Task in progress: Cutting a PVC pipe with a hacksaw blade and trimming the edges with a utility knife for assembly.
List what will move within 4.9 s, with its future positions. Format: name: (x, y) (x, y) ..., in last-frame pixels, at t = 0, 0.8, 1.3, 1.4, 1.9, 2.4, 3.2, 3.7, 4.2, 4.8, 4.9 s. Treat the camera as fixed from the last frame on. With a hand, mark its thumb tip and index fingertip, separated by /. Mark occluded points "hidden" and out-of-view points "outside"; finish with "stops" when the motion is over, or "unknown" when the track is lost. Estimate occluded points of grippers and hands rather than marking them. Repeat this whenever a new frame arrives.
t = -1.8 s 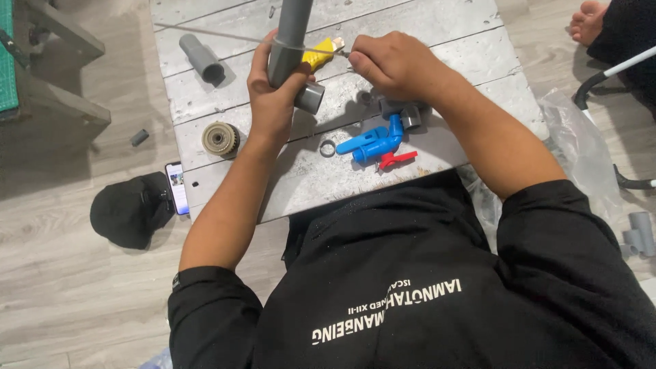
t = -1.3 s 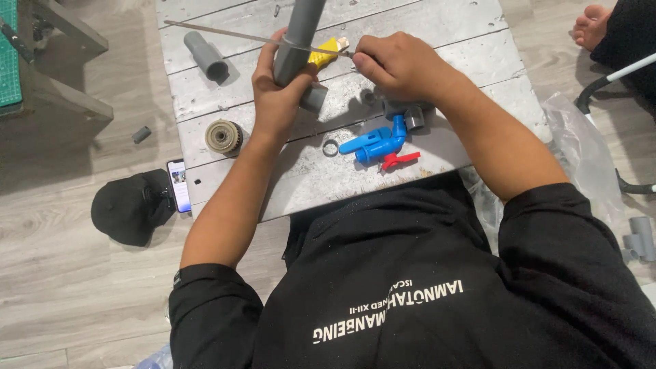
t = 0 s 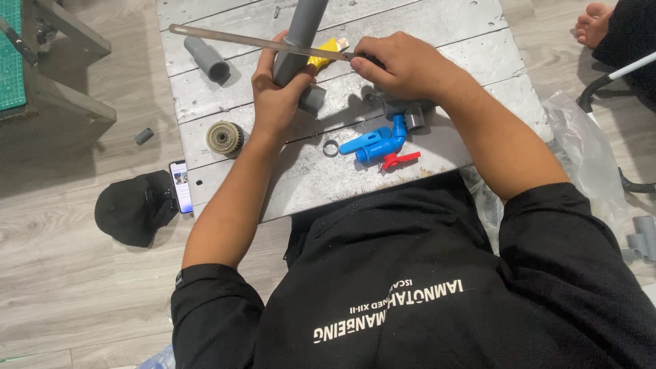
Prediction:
gray PVC pipe with fitting: (294, 54) (295, 54) (295, 53) (284, 53) (298, 54) (274, 50) (288, 54) (293, 57) (288, 54) (299, 57) (308, 58)
left hand: (311, 75)/(292, 33) (310, 76)/(294, 33) (307, 76)/(291, 32) (300, 70)/(286, 36) (311, 75)/(298, 45) (294, 63)/(276, 36) (305, 63)/(285, 33) (313, 73)/(283, 35) (306, 74)/(280, 38) (314, 74)/(290, 42) (322, 80)/(301, 45)

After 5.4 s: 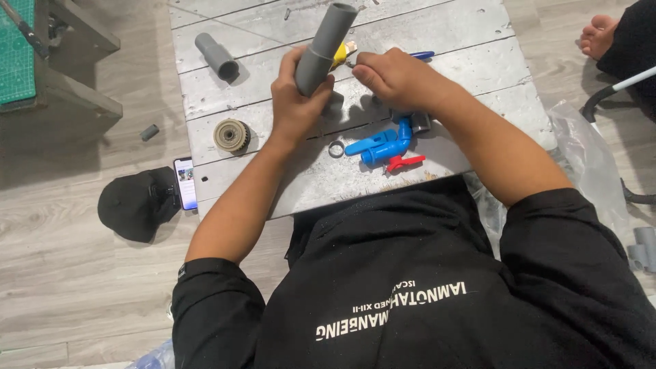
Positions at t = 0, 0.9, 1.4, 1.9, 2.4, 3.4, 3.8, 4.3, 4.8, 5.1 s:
gray PVC pipe with fitting: (318, 60) (274, 49) (281, 50) (318, 56) (316, 61) (321, 62) (322, 61) (276, 46) (272, 43) (326, 63)
hacksaw blade: (268, 38) (287, 40) (283, 39) (291, 37) (265, 38) (275, 53) (279, 48) (287, 34) (289, 32) (288, 54)
left hand: (327, 81)/(308, 46) (299, 70)/(272, 45) (306, 71)/(281, 49) (325, 82)/(308, 57) (329, 84)/(305, 60) (334, 84)/(310, 54) (334, 82)/(304, 47) (298, 68)/(274, 47) (292, 62)/(271, 44) (332, 83)/(312, 57)
right hand: (359, 68)/(365, 77) (365, 63)/(374, 69) (363, 64)/(371, 68) (362, 63)/(372, 73) (358, 66)/(365, 72) (363, 69)/(372, 73) (365, 65)/(372, 71) (371, 57)/(381, 69) (372, 54)/(384, 66) (367, 66)/(378, 77)

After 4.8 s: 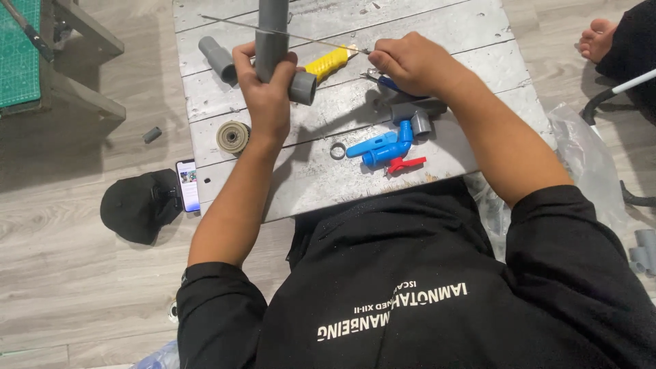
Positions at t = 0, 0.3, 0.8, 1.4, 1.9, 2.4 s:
gray PVC pipe with fitting: (272, 45) (325, 66) (312, 62) (280, 51) (273, 48) (281, 51)
hacksaw blade: (289, 35) (287, 56) (283, 55) (290, 40) (286, 37) (278, 34)
left hand: (291, 64)/(271, 46) (331, 85)/(312, 60) (326, 81)/(302, 61) (302, 69)/(276, 53) (298, 72)/(271, 51) (305, 71)/(278, 50)

